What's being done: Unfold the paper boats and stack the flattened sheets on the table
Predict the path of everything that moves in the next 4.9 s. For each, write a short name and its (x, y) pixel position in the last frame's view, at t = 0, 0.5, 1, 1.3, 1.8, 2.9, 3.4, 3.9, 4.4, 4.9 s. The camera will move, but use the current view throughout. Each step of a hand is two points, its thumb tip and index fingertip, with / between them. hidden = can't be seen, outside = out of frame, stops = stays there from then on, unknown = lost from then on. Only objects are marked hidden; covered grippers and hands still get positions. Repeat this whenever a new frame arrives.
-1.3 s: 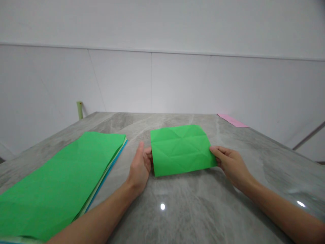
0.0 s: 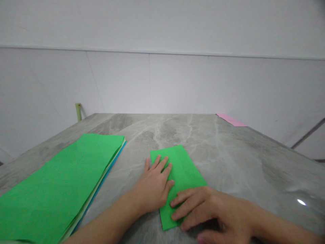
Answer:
creased green paper sheet: (177, 178) (180, 186) (181, 187) (180, 184) (181, 177) (188, 188) (187, 185) (184, 176) (181, 178) (179, 176)
left hand: (172, 181)/(172, 166) (160, 195)/(181, 176) (178, 186)/(173, 166) (189, 207)/(183, 177) (169, 179)/(170, 164) (202, 234)/(193, 186) (211, 238)/(206, 196) (195, 198)/(173, 166) (192, 195)/(164, 164) (164, 184)/(167, 161)
right hand: outside (198, 240)/(174, 241) (191, 187)/(181, 165) (191, 175)/(187, 158) (187, 210)/(168, 185) (190, 173)/(182, 161) (178, 171)/(174, 154) (173, 176)/(167, 160) (182, 160)/(182, 148) (181, 178)/(172, 161)

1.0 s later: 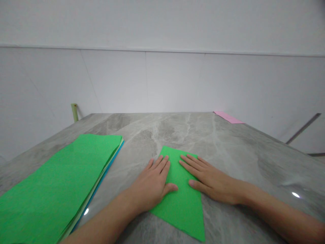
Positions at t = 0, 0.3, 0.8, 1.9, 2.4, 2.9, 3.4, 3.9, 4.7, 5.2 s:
creased green paper sheet: (179, 184) (178, 182) (179, 175) (185, 186) (184, 182) (182, 174) (179, 176) (177, 174) (178, 173) (181, 172)
left hand: (176, 184)/(171, 164) (187, 204)/(181, 175) (166, 177)/(168, 162) (199, 229)/(191, 183) (208, 233)/(203, 193) (193, 195)/(171, 164) (190, 192)/(162, 162) (162, 183)/(165, 159) (177, 179)/(159, 156) (172, 176)/(164, 158)
right hand: (189, 185)/(178, 163) (189, 172)/(184, 156) (184, 207)/(166, 183) (187, 171)/(180, 159) (175, 170)/(172, 153) (171, 174)/(165, 159) (180, 158)/(180, 146) (178, 176)/(169, 159) (178, 170)/(172, 154) (190, 161)/(185, 150)

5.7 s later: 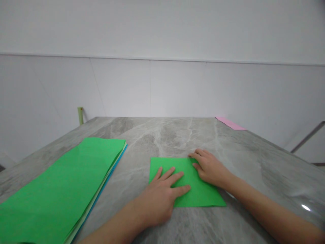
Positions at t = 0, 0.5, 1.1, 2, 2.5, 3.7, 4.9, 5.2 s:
creased green paper sheet: (182, 180) (177, 185) (176, 186) (175, 187) (174, 186) (175, 184) (185, 178) (188, 186)
left hand: (171, 201)/(192, 190) (181, 198)/(182, 195) (186, 205)/(186, 179) (189, 211)/(187, 179) (184, 196)/(173, 169) (193, 219)/(172, 168) (171, 170)/(173, 166) (160, 176)/(173, 174)
right hand: (194, 163)/(189, 159) (190, 163)/(193, 163) (187, 162)/(194, 167) (188, 161)/(188, 158) (187, 168)/(181, 160) (188, 162)/(190, 170) (195, 165)/(188, 163) (197, 158)/(194, 163)

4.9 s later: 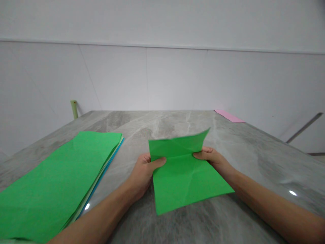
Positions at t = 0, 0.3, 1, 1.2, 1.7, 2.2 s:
creased green paper sheet: (184, 169) (187, 178) (177, 208) (183, 211) (197, 186) (183, 206)
left hand: (170, 161)/(171, 158) (157, 168)/(171, 166) (183, 181)/(166, 192) (185, 181)/(167, 192) (183, 183)/(176, 192) (184, 183)/(169, 193)
right hand: (194, 157)/(187, 155) (196, 150)/(193, 154) (179, 177)/(193, 184) (177, 171)/(194, 180) (191, 150)/(201, 160) (178, 167)/(192, 176)

